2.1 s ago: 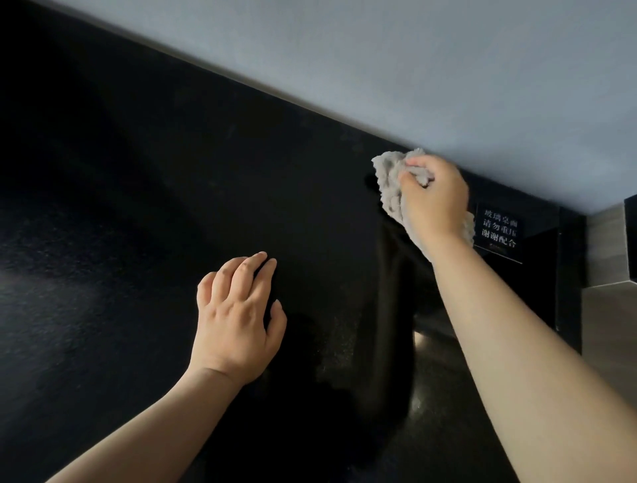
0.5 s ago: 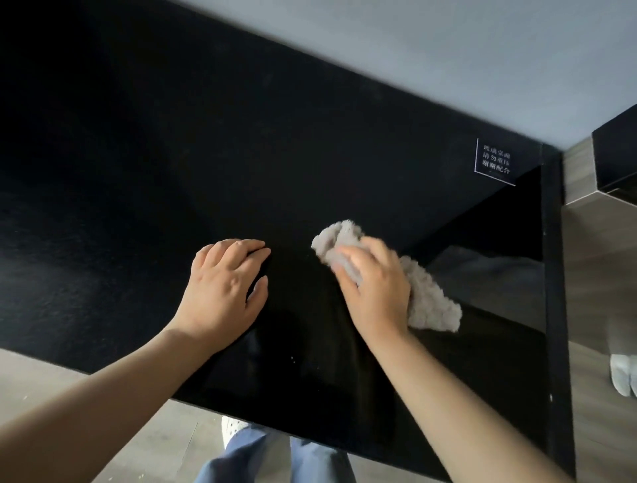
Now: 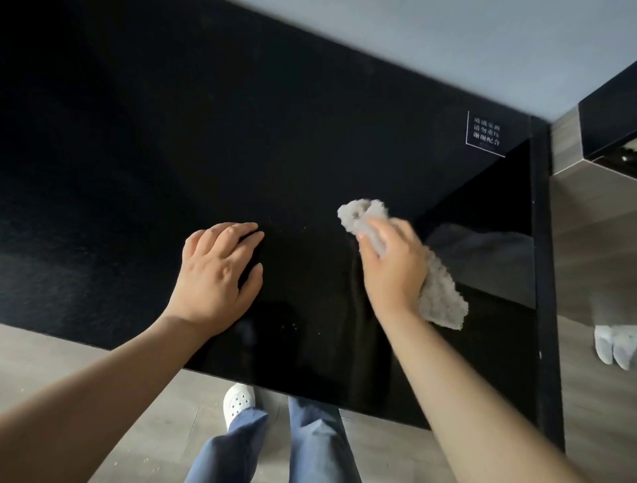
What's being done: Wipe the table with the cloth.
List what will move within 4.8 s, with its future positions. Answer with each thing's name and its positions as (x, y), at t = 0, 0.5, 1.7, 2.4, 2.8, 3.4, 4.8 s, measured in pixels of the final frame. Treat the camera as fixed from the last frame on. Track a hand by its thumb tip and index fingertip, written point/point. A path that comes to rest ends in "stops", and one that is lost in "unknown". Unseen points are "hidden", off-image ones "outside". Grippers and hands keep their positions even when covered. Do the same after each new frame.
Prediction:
gray cleaning cloth: (426, 269) (385, 263) (402, 169) (391, 62) (363, 104) (398, 128) (368, 240)
left hand: (258, 263)/(257, 235) (261, 255)/(260, 227) (257, 221)/(253, 205) (280, 152)/(265, 131) (278, 152)/(265, 133) (277, 158)/(264, 139) (218, 238)/(214, 218)
right hand: (363, 237)/(367, 224) (373, 258)/(376, 242) (406, 142)/(402, 139) (384, 61)/(384, 56) (356, 99)/(352, 91) (338, 125)/(338, 119) (287, 233)/(291, 235)

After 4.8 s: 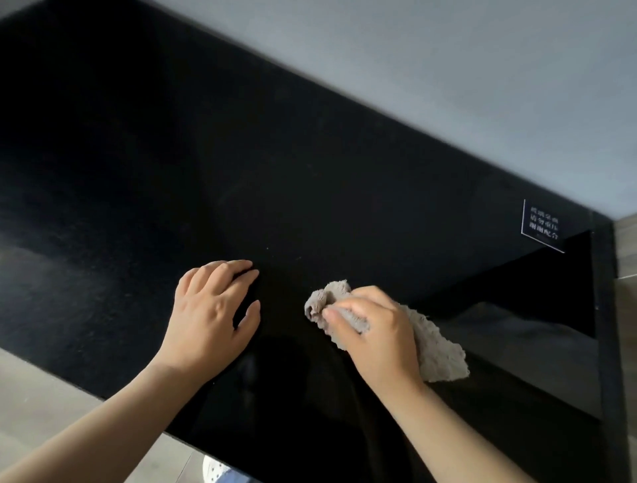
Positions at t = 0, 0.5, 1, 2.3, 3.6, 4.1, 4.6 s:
gray cleaning cloth: (413, 331) (398, 347) (413, 360) (346, 391) (381, 220) (391, 152) (404, 148)
left hand: (256, 300)/(254, 276) (250, 303)/(250, 275) (252, 300)/(253, 271) (125, 415)/(136, 374) (302, 195)/(286, 172) (301, 196)/(288, 171) (302, 189)/(287, 165)
right hand: (326, 308)/(329, 308) (321, 316)/(324, 309) (338, 312)/(343, 303) (347, 365)/(352, 349) (368, 217)/(362, 208) (383, 150)/(383, 143) (394, 141)/(395, 134)

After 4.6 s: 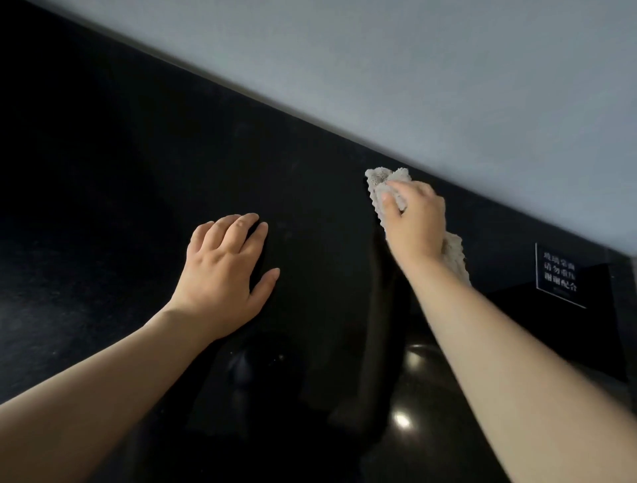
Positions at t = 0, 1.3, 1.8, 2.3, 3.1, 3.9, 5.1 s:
gray cleaning cloth: (394, 201) (395, 280) (410, 273) (324, 411) (370, 436) (358, 425) (461, 350)
left hand: (275, 269)/(256, 232) (277, 275)/(263, 222) (245, 349)/(235, 279) (213, 382)/(206, 306) (202, 383)/(195, 308) (204, 396)/(198, 317) (191, 414)/(193, 325)
right hand: (382, 194)/(382, 184) (381, 285)/(383, 260) (405, 276)/(406, 253) (337, 404)/(326, 373) (369, 391)/(386, 358) (372, 383)/(378, 367) (471, 307)/(484, 347)

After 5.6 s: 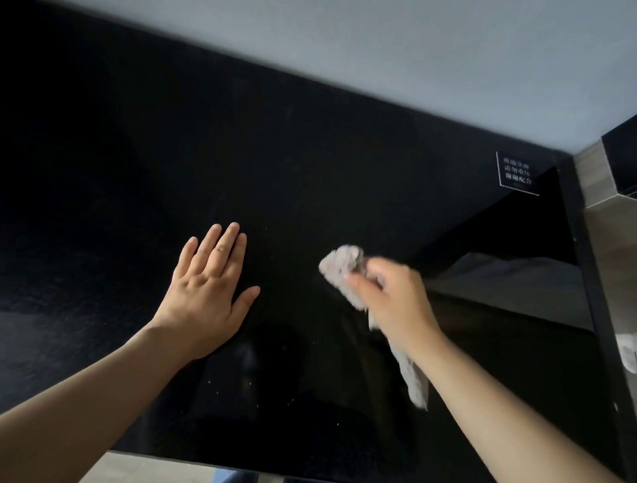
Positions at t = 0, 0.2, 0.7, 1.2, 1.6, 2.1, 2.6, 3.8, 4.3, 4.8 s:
gray cleaning cloth: (366, 299) (409, 242) (339, 356) (302, 386) (355, 311) (371, 392) outside (343, 182) (367, 126) (309, 128)
left hand: (257, 286)/(239, 237) (259, 274)/(240, 225) (261, 276)/(242, 223) (250, 282)/(238, 225) (198, 405)/(172, 343) (183, 441)/(161, 367) (183, 447)/(162, 374) (172, 250)/(161, 208) (204, 210)/(192, 184) (211, 196)/(201, 167)
right hand: (348, 275)/(374, 300) (401, 209)/(424, 235) (332, 341)/(357, 370) (293, 380)/(299, 389) (353, 307)/(356, 330) (365, 364)/(378, 406) outside (341, 144)/(362, 169) (365, 78)/(370, 95) (300, 110)/(319, 122)

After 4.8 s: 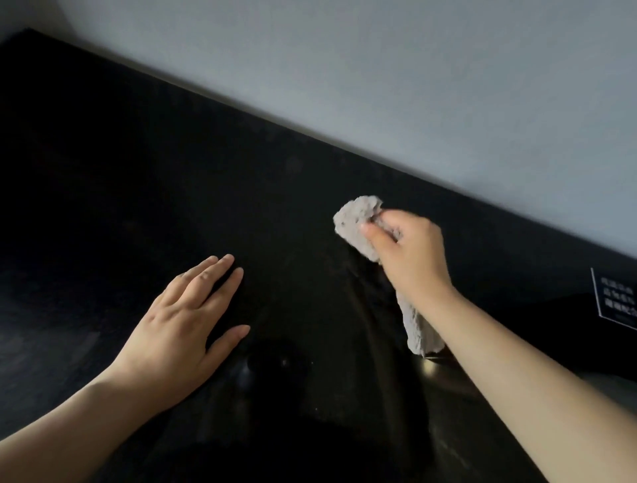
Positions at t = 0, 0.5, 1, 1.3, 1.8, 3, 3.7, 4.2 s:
gray cleaning cloth: (373, 249) (339, 244) (344, 217) (375, 269) (319, 337) (303, 391) outside outside
left hand: (245, 325)/(237, 272) (243, 327)/(236, 275) (238, 326)/(230, 274) (244, 327)/(235, 273) (243, 328)/(236, 273) (239, 322)/(232, 265) outside/(157, 400) outside/(146, 400)
right hand: (364, 223)/(389, 249) (333, 241)/(350, 263) (337, 214)/(346, 237) (365, 235)/(378, 256) (307, 334)/(325, 355) (297, 380)/(315, 420) outside outside

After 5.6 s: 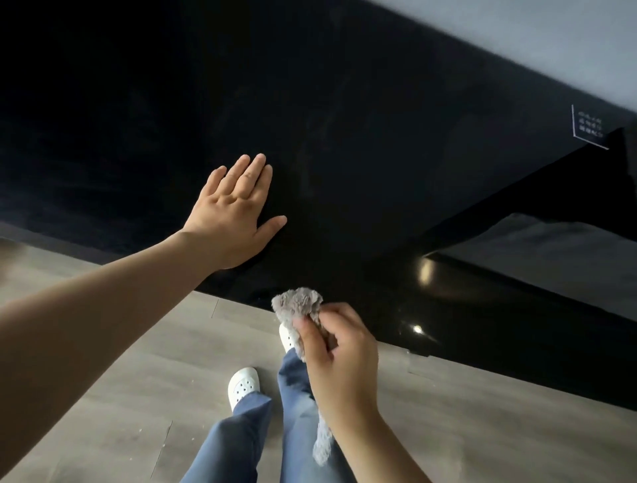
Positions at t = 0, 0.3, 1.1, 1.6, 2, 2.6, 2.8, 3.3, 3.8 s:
gray cleaning cloth: (304, 329) (345, 290) (414, 84) (411, 58) (362, 67) (352, 80) (393, 72) (347, 115) (323, 150)
left hand: (283, 215)/(265, 162) (280, 221)/(265, 177) (278, 112)/(256, 78) (284, 114)/(259, 86) (277, 111)/(252, 85) (289, 110)/(262, 85) (283, 103)/(256, 76) (283, 102)/(263, 55) (260, 156)/(243, 131)
right hand: (298, 319)/(303, 333) (343, 272)/(359, 305) (416, 27)/(428, 48) (411, 8)/(422, 27) (353, 49)/(371, 66) (349, 77)/(361, 93) (388, 31)/(398, 45) (340, 99)/(362, 116) (311, 148)/(319, 158)

